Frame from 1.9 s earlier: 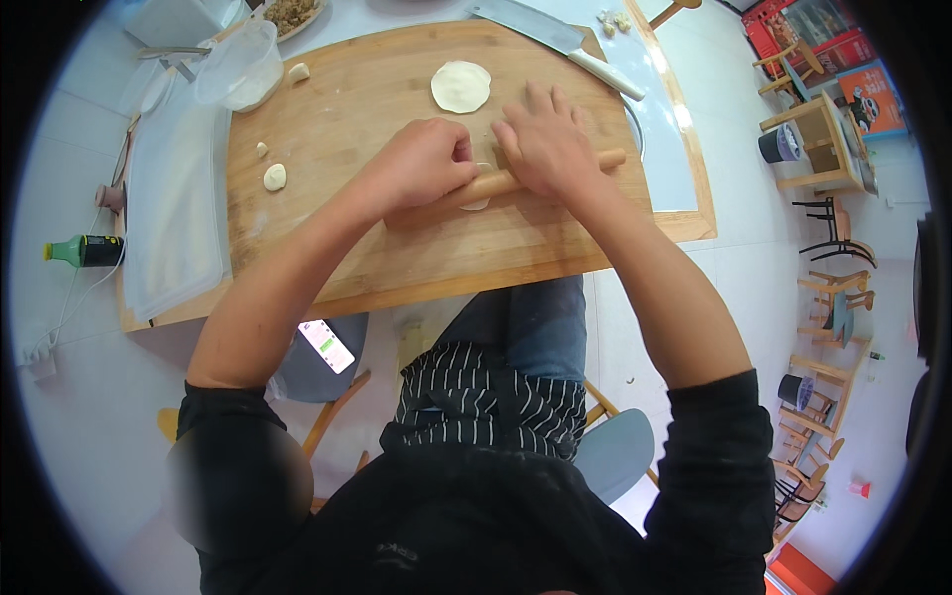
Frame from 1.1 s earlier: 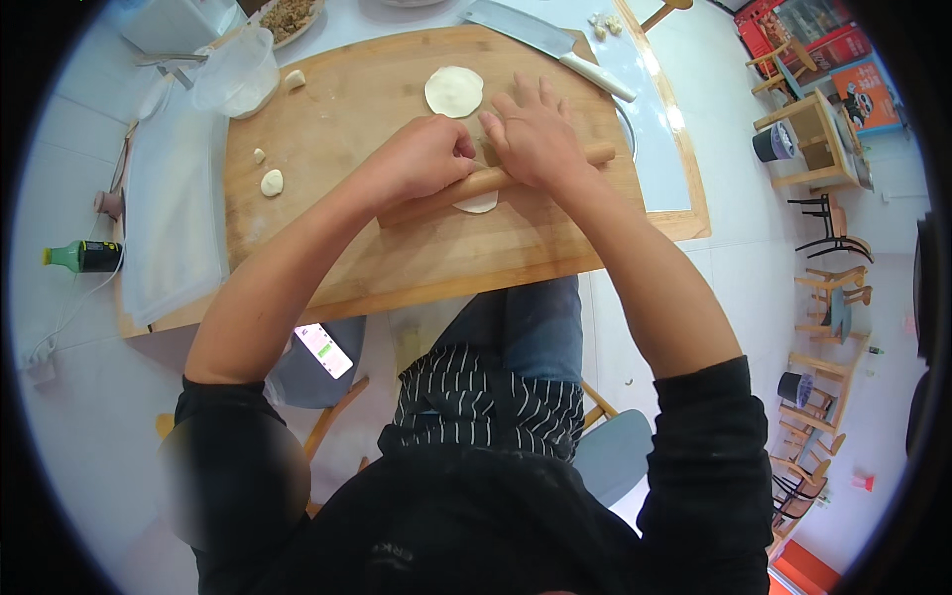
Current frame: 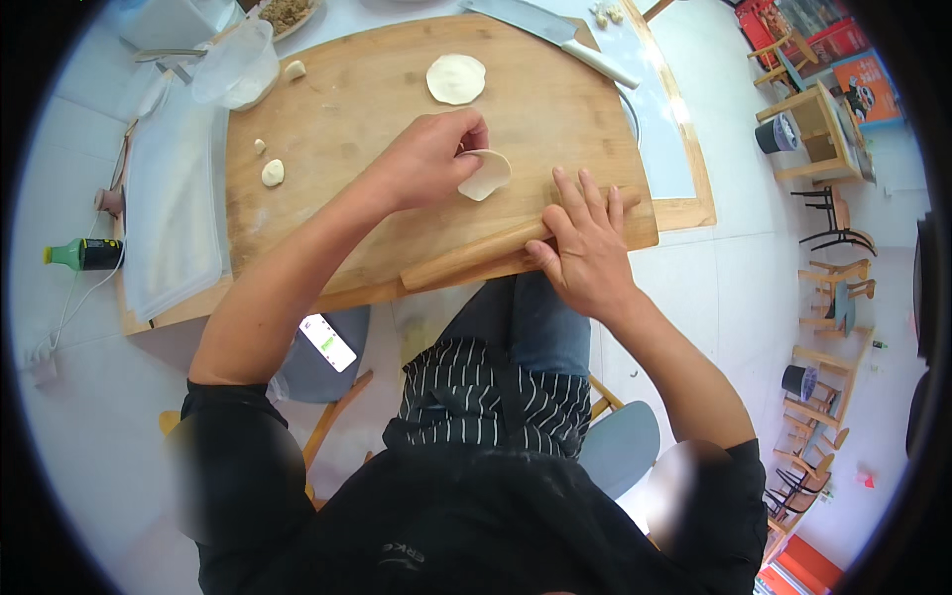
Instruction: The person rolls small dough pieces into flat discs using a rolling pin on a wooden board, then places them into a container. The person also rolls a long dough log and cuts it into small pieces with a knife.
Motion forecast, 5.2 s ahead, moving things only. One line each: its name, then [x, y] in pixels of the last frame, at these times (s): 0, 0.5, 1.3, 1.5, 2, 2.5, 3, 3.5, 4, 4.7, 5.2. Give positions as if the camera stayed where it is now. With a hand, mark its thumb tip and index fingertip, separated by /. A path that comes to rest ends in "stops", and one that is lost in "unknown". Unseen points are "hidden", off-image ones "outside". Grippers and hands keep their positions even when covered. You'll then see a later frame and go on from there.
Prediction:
wooden rolling pin: [528, 238] [499, 174] [507, 209] [519, 239] [503, 198] [488, 167] [508, 217] [511, 227] [511, 225] stops
thin dough disc: [482, 174] [475, 178] [469, 181] [468, 174] [462, 178] [468, 171] [460, 174] [469, 165] [454, 77] stops
left hand: [474, 159]/[478, 147] [464, 161]/[459, 160] [464, 162]/[462, 159] [462, 165]/[462, 158] [456, 160]/[457, 158] [458, 151]/[452, 152] [455, 161]/[448, 160] [459, 139]/[461, 136] [289, 132]/[278, 119] [303, 149]/[295, 149] [361, 143]/[323, 119]
right hand: [530, 236]/[546, 214] [487, 128]/[502, 110] [502, 185]/[516, 162] [522, 236]/[541, 215] [491, 165]/[506, 143] [473, 104]/[485, 98] [499, 195]/[520, 174] [500, 216]/[525, 188] [506, 221]/[529, 196] [501, 211]/[523, 188] [507, 211]/[529, 193]

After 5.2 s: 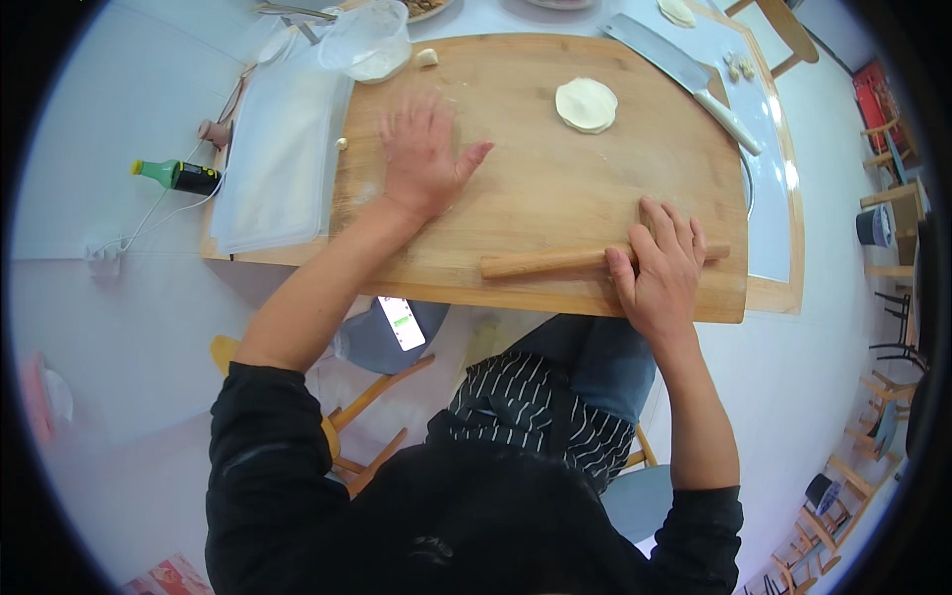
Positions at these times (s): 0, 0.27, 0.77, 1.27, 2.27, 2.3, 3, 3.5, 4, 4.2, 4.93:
wooden rolling pin: [610, 259] [610, 257] [611, 255] [625, 277] [617, 223] [617, 215] [614, 217] [615, 268] [612, 244] [617, 274] [612, 277]
small dough piece: [391, 152] [391, 152] [476, 193] [600, 179] [599, 210] [596, 215] [588, 215] [590, 213] [586, 209] [586, 209] [584, 199]
left hand: [484, 145]/[450, 112] [421, 117]/[423, 127] [478, 197]/[474, 187] [600, 176]/[591, 167] [586, 198]/[573, 194] [585, 196]/[574, 193] [581, 190]/[572, 186] [576, 200]/[560, 196] [588, 191]/[583, 187] [576, 196]/[568, 190] [576, 185]/[567, 179]
right hand: [610, 250]/[635, 237] [613, 248]/[637, 238] [613, 249]/[636, 236] [624, 270]/[651, 252] [617, 182]/[633, 172] [616, 164]/[630, 156] [612, 163]/[626, 152] [613, 258]/[637, 242] [609, 220]/[631, 212] [615, 271]/[638, 254] [611, 270]/[636, 253]

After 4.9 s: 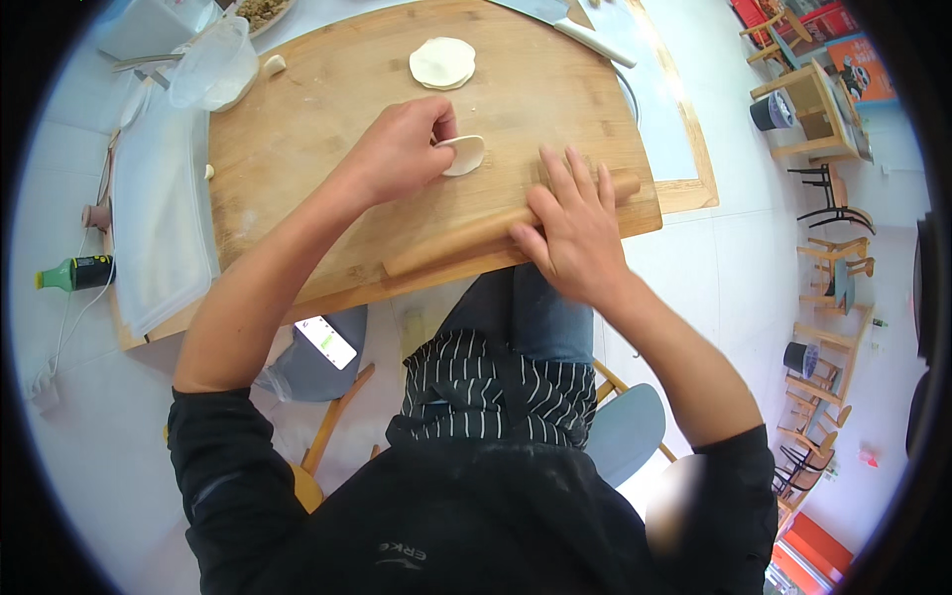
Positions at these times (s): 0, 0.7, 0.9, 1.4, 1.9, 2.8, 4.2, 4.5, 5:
wooden rolling pin: [515, 225] [517, 230] [500, 191] [511, 224] [486, 160] [505, 215] [496, 196] [491, 184] [504, 216]
left hand: [450, 145]/[439, 142] [457, 148]/[451, 141] [452, 150]/[444, 144] [448, 146]/[445, 137] [440, 148]/[431, 144] [449, 141]/[452, 136] [451, 123]/[454, 114] [443, 147]/[439, 141] [441, 133]/[455, 122]
right hand: [511, 218]/[532, 194] [513, 232]/[536, 203] [495, 163]/[512, 144] [503, 224]/[527, 195] [467, 106]/[484, 89] [502, 207]/[519, 182] [493, 177]/[512, 153] [487, 157]/[504, 137] [503, 214]/[525, 190]

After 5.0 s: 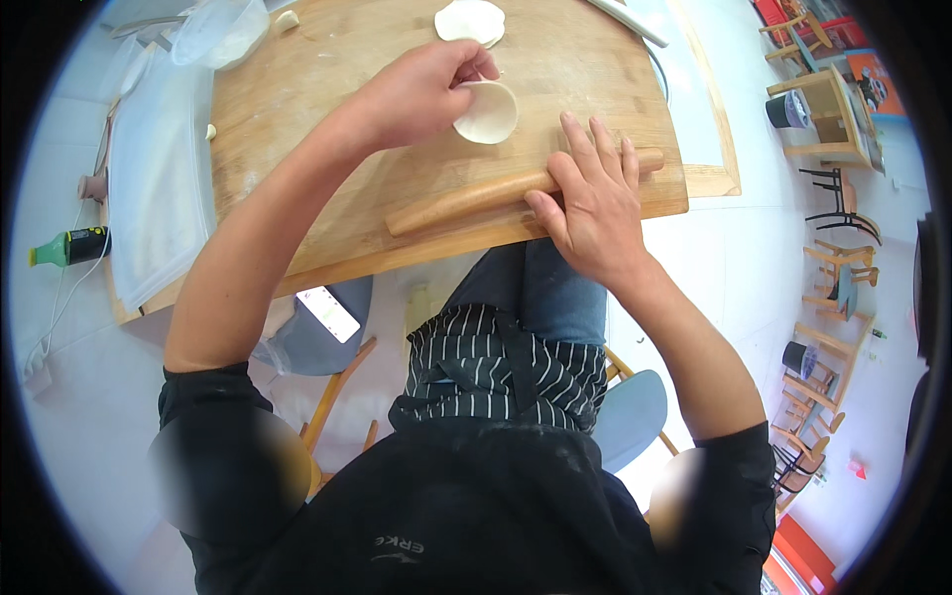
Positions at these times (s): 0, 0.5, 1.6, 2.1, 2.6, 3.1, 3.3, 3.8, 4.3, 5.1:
wooden rolling pin: [528, 186] [508, 122] [528, 182] stops
small dough piece: [485, 112] [481, 118] [461, 26] [445, 20] stops
small dough piece: [286, 21] [286, 21] [286, 21] [312, 17] [272, 123] [271, 114] [272, 121] [297, 132] stops
left hand: [465, 94]/[480, 85] [478, 100]/[471, 96] [450, 7]/[442, 11] [318, 37]/[311, 19] [282, 135]/[275, 113] [280, 130]/[271, 117] [280, 137]/[273, 123] [307, 69]/[284, 43] [346, 96]/[298, 58] [218, 98]/[253, 108]
right hand: [528, 184]/[551, 161] [500, 66]/[516, 50] [521, 194]/[548, 163] [518, 197]/[546, 165] [514, 198]/[545, 167] [514, 200]/[544, 168] [514, 200]/[545, 168] [514, 203]/[545, 171] [516, 212]/[554, 186] [514, 207]/[542, 175]

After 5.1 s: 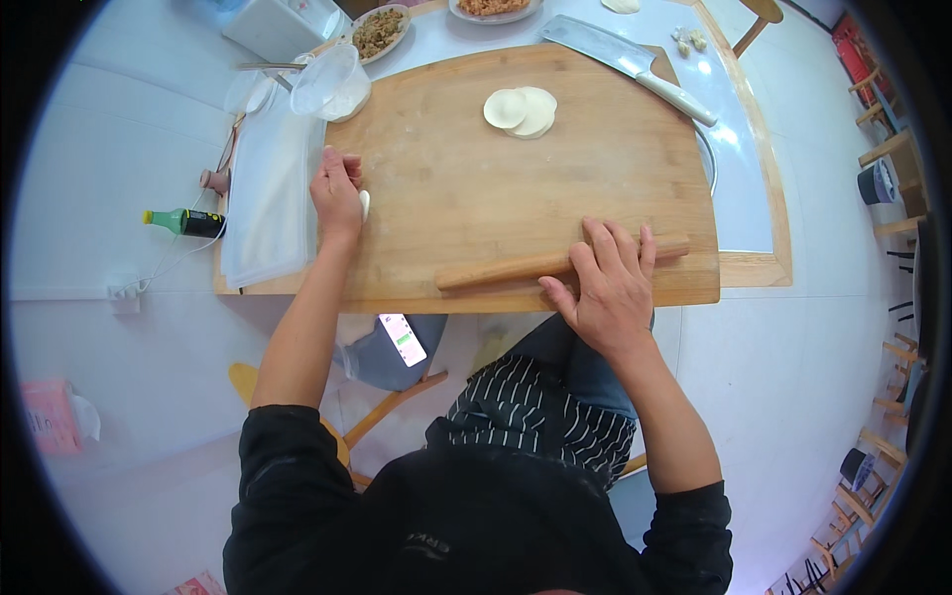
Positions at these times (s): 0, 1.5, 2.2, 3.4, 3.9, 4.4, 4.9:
wooden rolling pin: [567, 263] [557, 260] [573, 261] [579, 235] [579, 217] [580, 268] [574, 255]
small dough piece: [363, 205] [392, 194] [477, 182] [518, 216] [516, 220] stops
left hand: [329, 148]/[358, 160] [413, 199]/[416, 176] [508, 169]/[502, 168] [551, 205]/[550, 202] [537, 198]/[528, 197] [535, 208]/[527, 204] [544, 197]/[548, 193]
right hand: [551, 280]/[579, 255] [555, 254]/[578, 247] [574, 254]/[596, 247] [572, 188]/[593, 172] [567, 155]/[587, 144] [575, 249]/[597, 230] [569, 227]/[592, 212]

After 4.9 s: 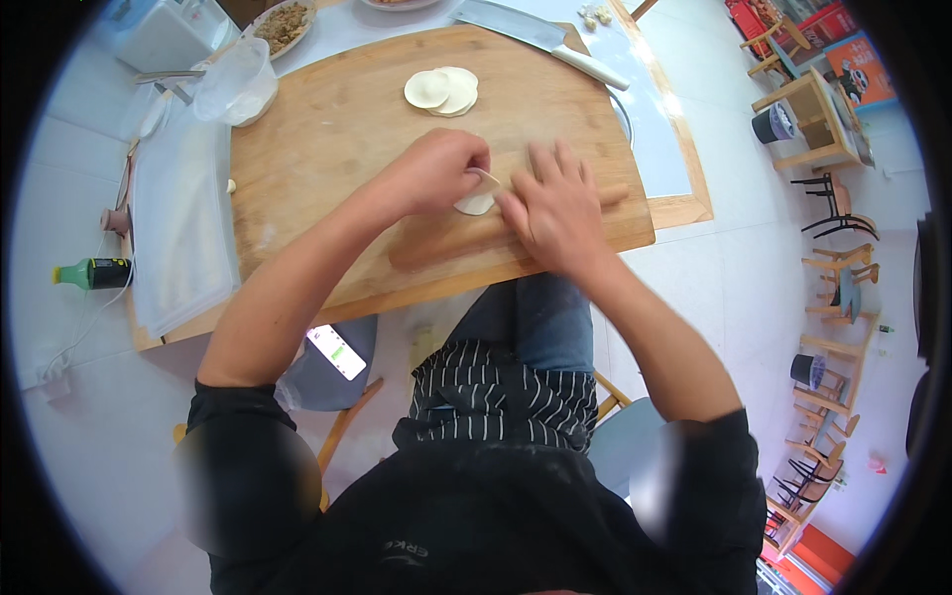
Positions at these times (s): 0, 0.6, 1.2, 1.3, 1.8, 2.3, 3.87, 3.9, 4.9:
wooden rolling pin: [510, 225] [499, 189] [495, 176] [494, 175] [500, 199] [515, 239] [500, 213] [498, 207] [490, 193]
small dough piece: [476, 192] [474, 188] [467, 185] [469, 184] [464, 183] [466, 187] [464, 191] [465, 187] [452, 177]
left hand: [473, 172]/[475, 168] [469, 170]/[471, 170] [462, 164]/[455, 160] [463, 167]/[457, 164] [456, 176]/[452, 177] [454, 175]/[451, 172] [455, 182]/[454, 177] [454, 183]/[453, 179] [452, 165]/[445, 162]
right hand: [503, 198]/[520, 180] [482, 136]/[498, 122] [482, 114]/[491, 99] [480, 120]/[492, 102] [493, 158]/[505, 141] [513, 235]/[530, 214] [500, 202]/[515, 184] [496, 188]/[509, 172] [479, 153]/[494, 139]

